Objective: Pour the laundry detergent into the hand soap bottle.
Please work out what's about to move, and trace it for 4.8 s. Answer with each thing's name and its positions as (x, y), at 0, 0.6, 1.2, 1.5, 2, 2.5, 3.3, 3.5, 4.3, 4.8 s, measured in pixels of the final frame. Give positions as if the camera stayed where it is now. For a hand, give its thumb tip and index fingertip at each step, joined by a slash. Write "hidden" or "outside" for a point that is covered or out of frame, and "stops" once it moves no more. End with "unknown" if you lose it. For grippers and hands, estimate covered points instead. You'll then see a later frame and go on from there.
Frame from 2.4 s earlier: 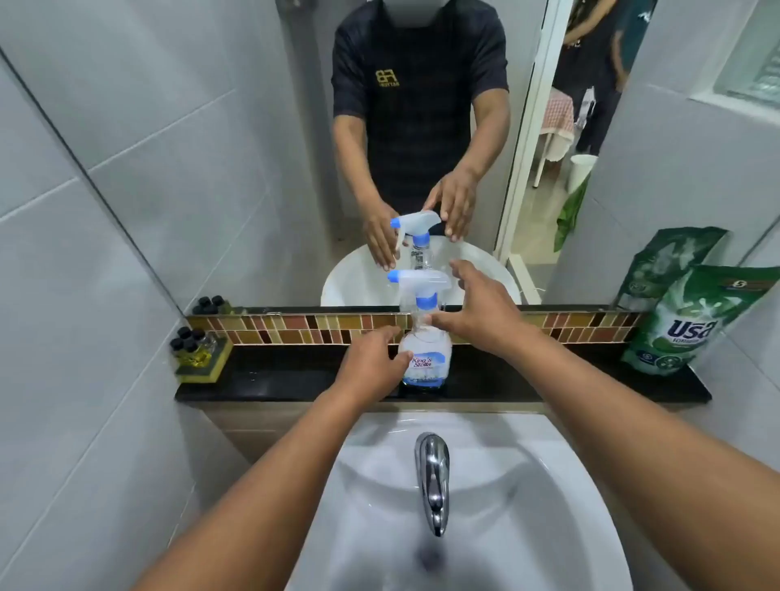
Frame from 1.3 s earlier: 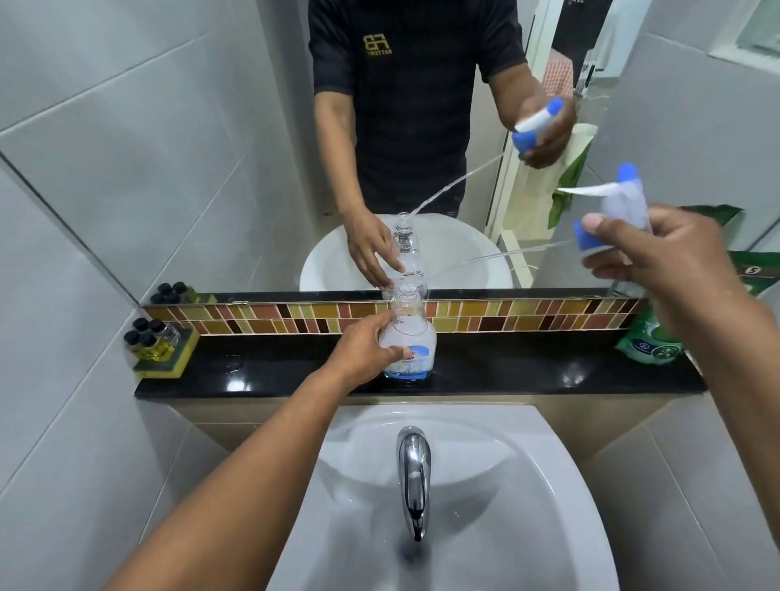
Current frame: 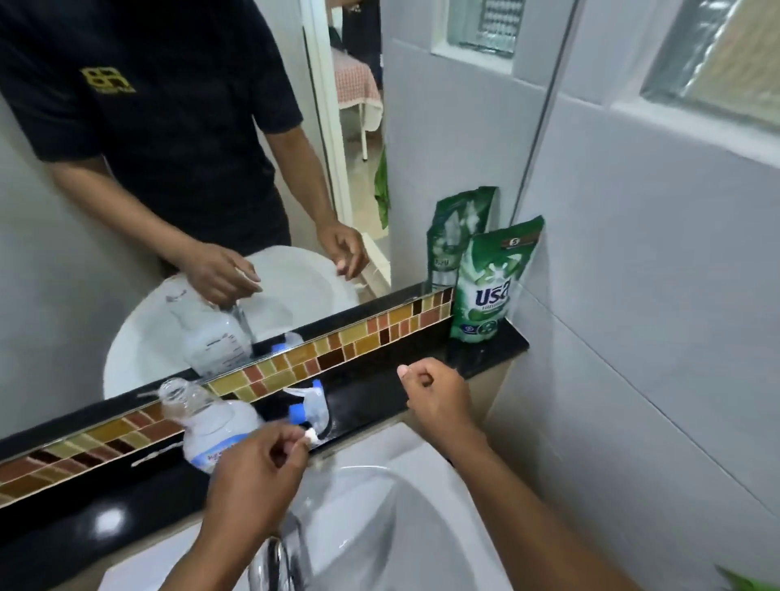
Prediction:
green laundry detergent pouch: (492, 283) (547, 284) (428, 344) (332, 342) (286, 328) (283, 301) (257, 286) (259, 280) (251, 275) (241, 270)
left hand: (305, 447)/(308, 454) (512, 246)/(511, 252) (348, 272)/(323, 287) (185, 316)/(151, 338) (171, 342)/(133, 361) (187, 342)/(156, 361) (192, 340)/(176, 363) (192, 340)/(184, 358) (190, 343)/(193, 337) (191, 345)/(195, 332)
right hand: (401, 366)/(406, 385) (533, 385)/(527, 397) (475, 384)/(465, 394) (437, 354)/(432, 355) (414, 309)/(415, 320) (402, 247)/(399, 272) (361, 195)/(376, 226) (366, 190)/(374, 220) (350, 178)/(360, 206) (336, 160)/(346, 191)

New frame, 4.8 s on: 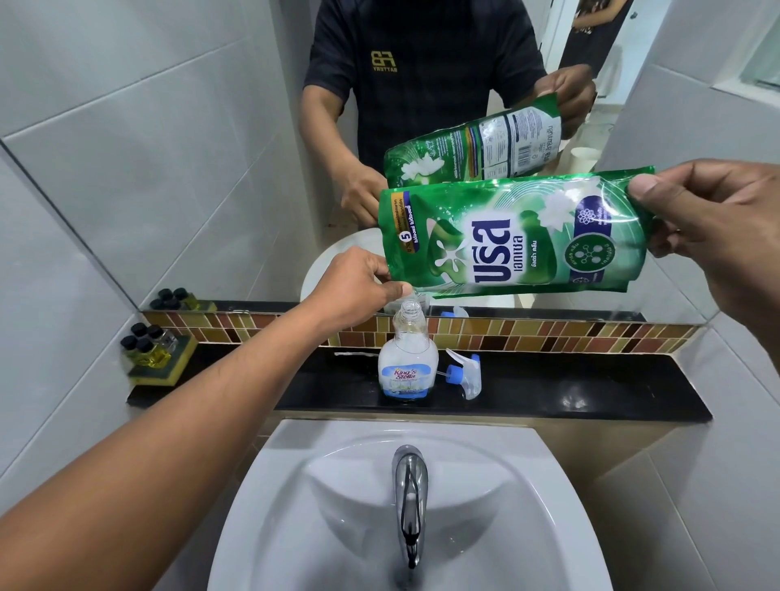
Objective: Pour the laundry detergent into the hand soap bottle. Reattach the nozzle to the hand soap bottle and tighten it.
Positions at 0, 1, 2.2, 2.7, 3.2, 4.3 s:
green laundry detergent pouch: (514, 236) (511, 230) (510, 253) (512, 289) (490, 359) (717, 322)
left hand: (409, 288)/(409, 280) (408, 288)/(408, 281) (404, 296)/(402, 296) (400, 298)/(379, 309) (437, 293)/(429, 302) (668, 310)/(679, 297)
right hand: (641, 171)/(630, 197) (633, 155)/(626, 185) (627, 201)/(619, 226) (620, 297)/(617, 309) (530, 433)/(527, 438) (647, 392)/(647, 383)

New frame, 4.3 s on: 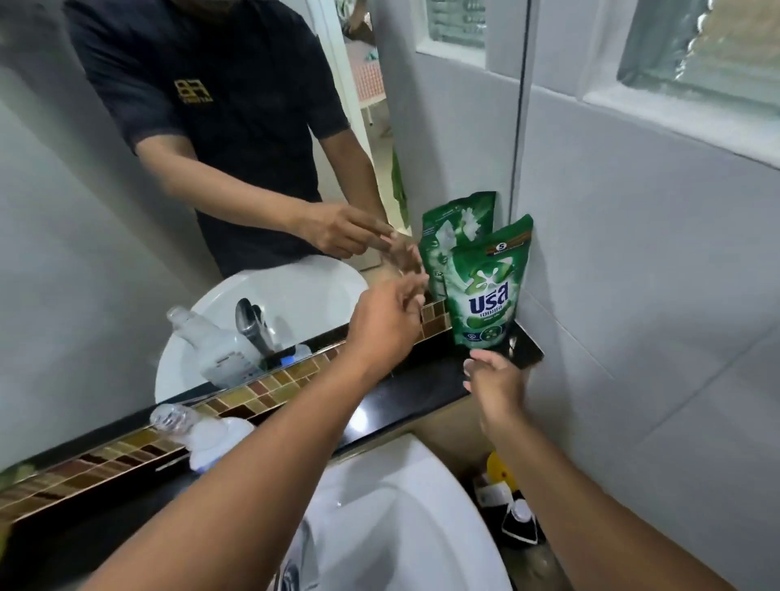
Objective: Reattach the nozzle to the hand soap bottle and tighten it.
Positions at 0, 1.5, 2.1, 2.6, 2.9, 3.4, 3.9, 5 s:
clear soap bottle with blue label: (212, 437) (219, 466) (232, 457) (231, 455) (235, 452) (241, 453) (237, 460) (121, 581)
white and blue spray nozzle: hidden (332, 406) (292, 342) (60, 370) outside (103, 433) (144, 423) outside
left hand: (413, 306)/(423, 286) (179, 507)/(163, 481) (199, 488)/(183, 453) (192, 490)/(177, 454) (193, 488)/(180, 452) (200, 491)/(189, 452) (214, 498)/(201, 461) outside
right hand: (463, 368)/(463, 358) (338, 392)/(342, 402) (335, 340)/(332, 332) (155, 344)/(148, 351) (115, 293)/(123, 307) (117, 434)/(130, 424) (155, 481)/(157, 440) outside

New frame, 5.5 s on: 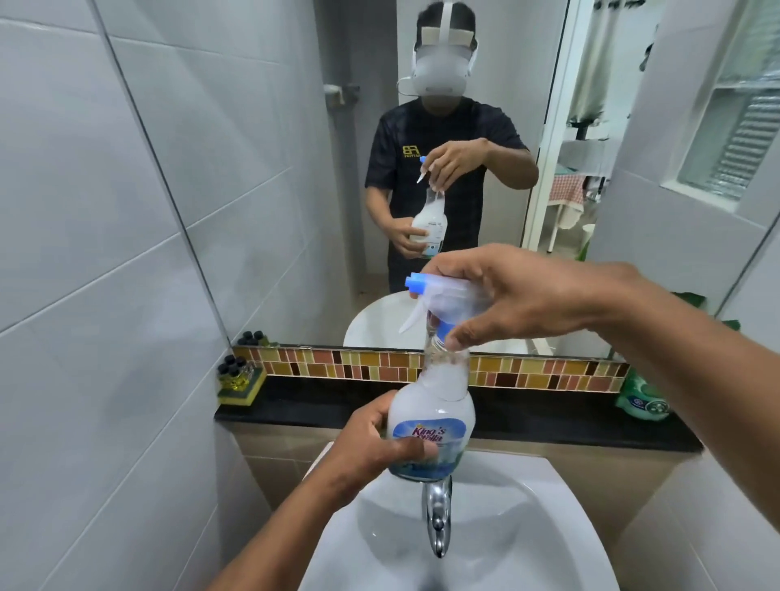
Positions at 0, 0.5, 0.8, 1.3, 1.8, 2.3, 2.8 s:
clear soap bottle with blue label: (433, 417) (445, 439) (448, 430) (450, 440) (453, 444) (451, 450) (405, 419)
white and blue spray nozzle: (447, 300) (457, 324) (460, 309) (463, 321) (472, 322) (472, 334) (403, 306)
left hand: (434, 452)/(427, 403) (453, 469)/(440, 415) (456, 465)/(442, 411) (457, 475)/(442, 418) (463, 479)/(447, 421) (461, 485)/(442, 428) (409, 449)/(402, 404)
right hand: (441, 353)/(423, 307) (452, 373)/(448, 328) (457, 361)/(458, 318) (464, 370)/(450, 323) (462, 374)/(458, 323) (461, 383)/(448, 336) (432, 396)/(414, 339)

